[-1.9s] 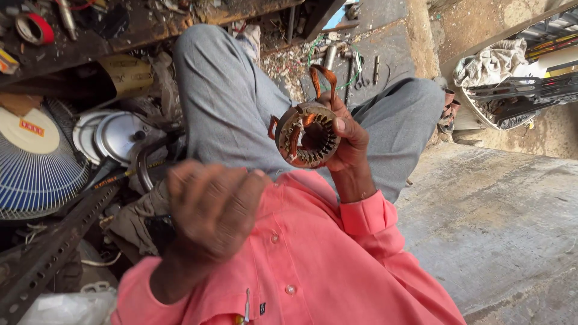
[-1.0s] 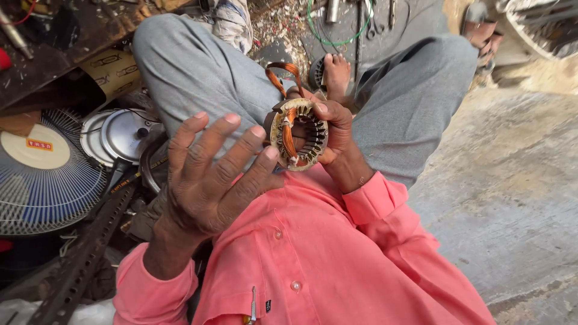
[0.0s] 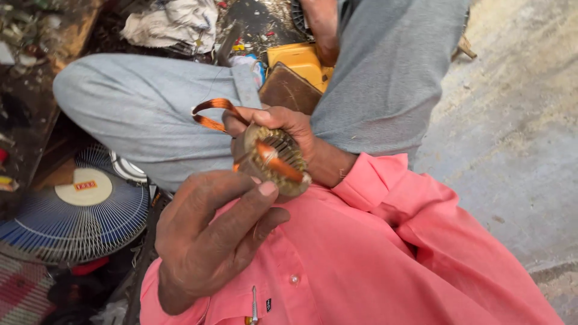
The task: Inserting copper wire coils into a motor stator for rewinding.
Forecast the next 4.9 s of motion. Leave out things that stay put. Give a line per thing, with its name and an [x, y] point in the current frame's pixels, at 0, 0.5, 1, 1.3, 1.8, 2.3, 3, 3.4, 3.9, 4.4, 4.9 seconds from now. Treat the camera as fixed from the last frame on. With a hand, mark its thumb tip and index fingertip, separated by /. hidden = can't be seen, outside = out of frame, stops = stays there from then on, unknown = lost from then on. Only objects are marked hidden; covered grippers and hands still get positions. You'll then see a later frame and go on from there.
round slotted motor stator: [273, 162] [273, 161] [273, 155] [273, 157] [276, 152] [272, 158] [271, 134] [272, 120] [268, 136] [277, 155] [254, 160]
bunch of copper wire coils: [219, 116] [219, 118] [221, 109] [223, 108] [221, 108] [225, 110] [243, 79] [252, 63] [248, 64] [250, 92] [230, 92]
left hand: [291, 212]/[270, 186] [266, 187]/[249, 169] [291, 214]/[284, 200] [236, 225]/[232, 217] [281, 216]/[288, 197] [192, 180]/[189, 184] [254, 196]/[240, 193] [252, 210]/[241, 214] [219, 214]/[196, 202] [158, 195]/[162, 185] [41, 249]/[42, 244]
right hand: [259, 111]/[247, 129] [258, 113]/[243, 133] [261, 105]/[251, 126] [264, 105]/[260, 128] [261, 108]/[247, 126] [262, 107]/[254, 128] [279, 87]/[257, 93] [285, 70]/[268, 83] [285, 94]/[251, 65] [283, 120]/[246, 84] [258, 131]/[256, 108]

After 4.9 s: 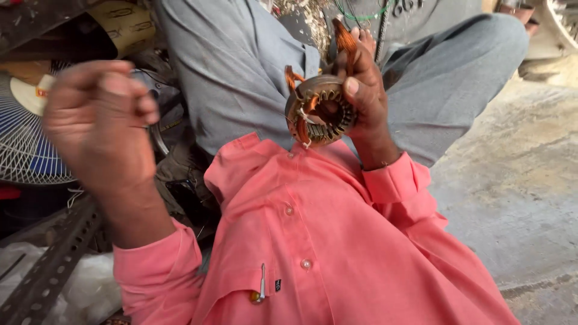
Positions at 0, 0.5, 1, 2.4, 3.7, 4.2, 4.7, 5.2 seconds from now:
round slotted motor stator: [321, 110] [298, 136] [301, 139] [266, 133] [206, 151] [183, 151] [198, 139] [194, 128]
bunch of copper wire coils: [343, 47] [319, 75] [317, 82] [303, 93] [364, 98] [346, 84] [351, 78] [352, 82]
left hand: [109, 70]/[109, 67] [249, 111]/[246, 88] [214, 109]/[194, 79] [282, 151]/[271, 137] [232, 179]/[210, 149] [207, 187]/[180, 129] [213, 168]/[213, 150] [221, 163]/[179, 107]
right hand: [353, 81]/[343, 72] [322, 118]/[318, 94] [322, 116]/[317, 100] [284, 131]/[288, 120] [312, 130]/[315, 128] [310, 117]/[317, 110] [323, 108]/[326, 103] [326, 108]/[326, 107]

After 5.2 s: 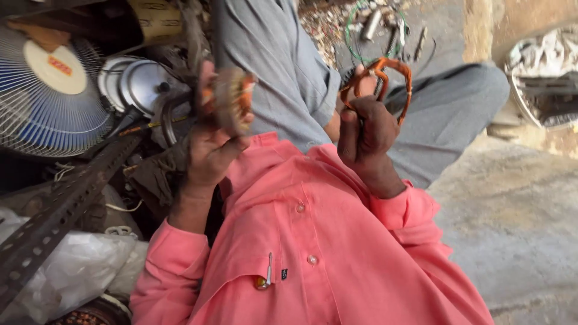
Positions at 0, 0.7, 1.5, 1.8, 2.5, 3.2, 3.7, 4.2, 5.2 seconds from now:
round slotted motor stator: [230, 101] [247, 93] [243, 85] [228, 72] [227, 79] [230, 91] [230, 94] [248, 109] [245, 105]
bunch of copper wire coils: [377, 88] [314, 90] [349, 84] [316, 79] [332, 92] [338, 106] [353, 117] [361, 105] [323, 112]
left hand: [247, 139]/[220, 80] [256, 128]/[252, 103] [258, 127]/[248, 97] [229, 98]/[226, 84] [221, 97]/[227, 85] [233, 123]/[242, 110] [240, 127]/[246, 101] [259, 137]/[263, 128] [249, 127]/[262, 102]
right hand: [351, 107]/[351, 107] [302, 100]/[302, 109] [346, 87]/[341, 97] [307, 92]/[304, 99] [317, 110]/[316, 107] [296, 133]/[295, 121] [293, 143]/[303, 142] [325, 131]/[331, 128] [300, 122]/[302, 122]

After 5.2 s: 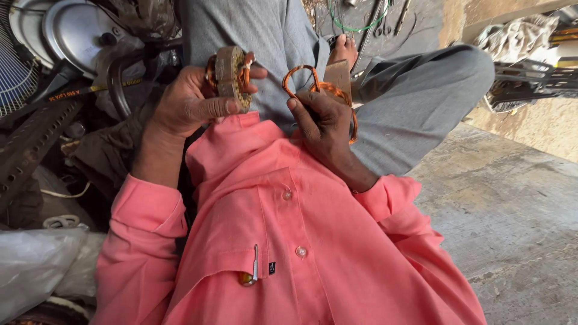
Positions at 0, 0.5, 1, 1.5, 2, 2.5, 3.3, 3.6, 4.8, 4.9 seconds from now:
round slotted motor stator: [231, 80] [228, 72] [261, 135] [255, 140] [255, 140] [255, 140] [255, 140] [255, 140] [237, 68] [230, 68]
bunch of copper wire coils: [319, 93] [334, 92] [342, 79] [351, 80] [351, 80] [351, 92] [346, 94] [367, 70] [334, 79] [341, 77]
left hand: [236, 108]/[250, 76] [238, 109]/[242, 89] [276, 163]/[262, 140] [270, 92]/[269, 77] [241, 88]/[234, 75] [299, 77]/[286, 27] outside [237, 153]/[248, 132] [235, 97]/[220, 79] [230, 91]/[213, 83]
right hand: [292, 102]/[293, 102] [314, 108]/[311, 105] [320, 99]/[320, 92] [315, 107]/[321, 98] [313, 106]/[321, 98] [298, 127]/[301, 117] [296, 129]/[301, 117] [339, 93]/[344, 86] [308, 99]/[308, 96] [313, 95]/[313, 90]

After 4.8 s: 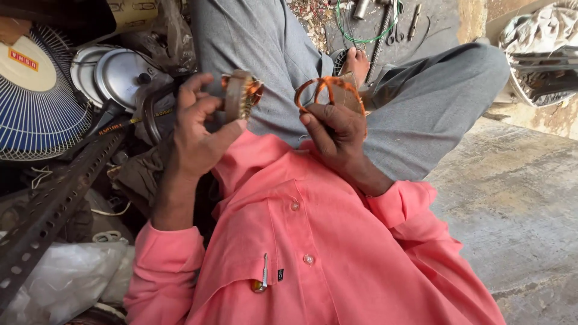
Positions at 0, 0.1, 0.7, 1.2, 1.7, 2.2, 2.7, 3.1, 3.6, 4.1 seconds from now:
round slotted motor stator: [240, 97] [236, 97] [230, 76] [236, 76] [236, 77] [241, 78] [243, 78] [250, 79] [247, 72] [249, 73]
bunch of copper wire coils: [329, 95] [335, 93] [315, 81] [303, 101] [303, 85] [309, 82] [306, 80] [298, 79] [292, 75] [294, 72]
left hand: [243, 121]/[231, 107] [239, 116]/[227, 112] [229, 101]/[231, 78] [237, 100]/[243, 79] [239, 112]/[247, 74] [243, 120]/[251, 85] [247, 122]/[254, 85] [246, 124]/[256, 89] [245, 117]/[256, 80] [254, 124]/[260, 84]
right hand: [306, 116]/[307, 113] [312, 112]/[311, 107] [300, 96]/[298, 94] [269, 117]/[270, 111] [277, 118]/[275, 112] [290, 121]/[288, 117] [296, 117]/[289, 114] [296, 105]/[293, 108] [299, 92]/[295, 97] [304, 80]/[301, 92]

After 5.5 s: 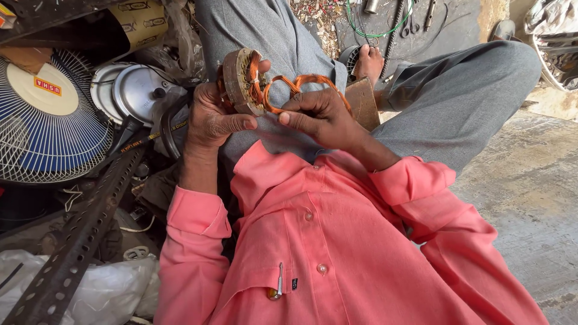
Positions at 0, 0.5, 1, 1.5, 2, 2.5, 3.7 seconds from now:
round slotted motor stator: [242, 83] [245, 85] [263, 86] [273, 93] [269, 87] [273, 87] [241, 133]
bunch of copper wire coils: [304, 93] [305, 83] [318, 69] [322, 65] [327, 61] [327, 63] [300, 99]
left hand: [253, 126]/[251, 76] [255, 129]/[254, 84] [281, 130]/[273, 102] [253, 109]/[248, 83] [251, 108]/[240, 76] [223, 88]/[214, 77] [249, 138]/[235, 123]
right hand: [284, 121]/[280, 120] [290, 117]/[288, 117] [294, 114]/[287, 103] [290, 116]/[283, 110] [290, 112]/[277, 98] [288, 112]/[279, 106] [272, 153]/[273, 143]

